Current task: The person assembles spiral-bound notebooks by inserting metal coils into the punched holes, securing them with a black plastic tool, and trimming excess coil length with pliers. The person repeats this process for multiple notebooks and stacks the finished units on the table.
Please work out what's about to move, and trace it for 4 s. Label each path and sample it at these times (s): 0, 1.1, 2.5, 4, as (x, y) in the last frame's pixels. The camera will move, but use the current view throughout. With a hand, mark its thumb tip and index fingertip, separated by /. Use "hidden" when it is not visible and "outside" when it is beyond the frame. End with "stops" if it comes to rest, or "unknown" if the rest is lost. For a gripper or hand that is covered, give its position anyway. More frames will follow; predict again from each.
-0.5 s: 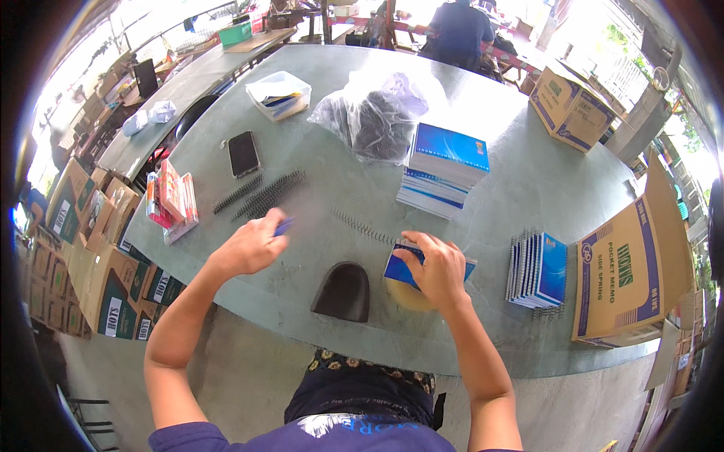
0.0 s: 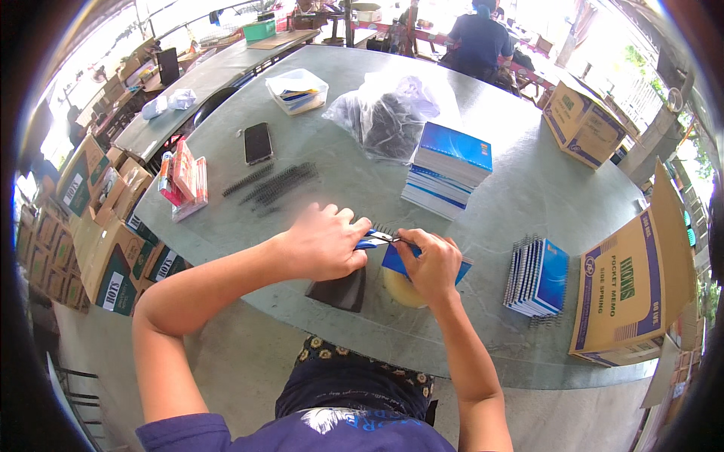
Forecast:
blue-handled cutting pliers: (371, 238) (300, 240) stops
blue pocket notebook: (425, 263) (416, 262) (443, 267) (423, 259)
black plastic tool: (338, 290) (338, 290) (407, 282) (394, 321)
black metal spiral coil: (381, 231) hidden (367, 223) (397, 234)
left hand: (359, 253)/(357, 228) (390, 249)/(388, 235) (403, 261)/(417, 249) (413, 302)/(420, 289)
right hand: (397, 244)/(403, 236) (416, 259)/(423, 239) (428, 273)/(429, 258) (429, 273)/(429, 253)

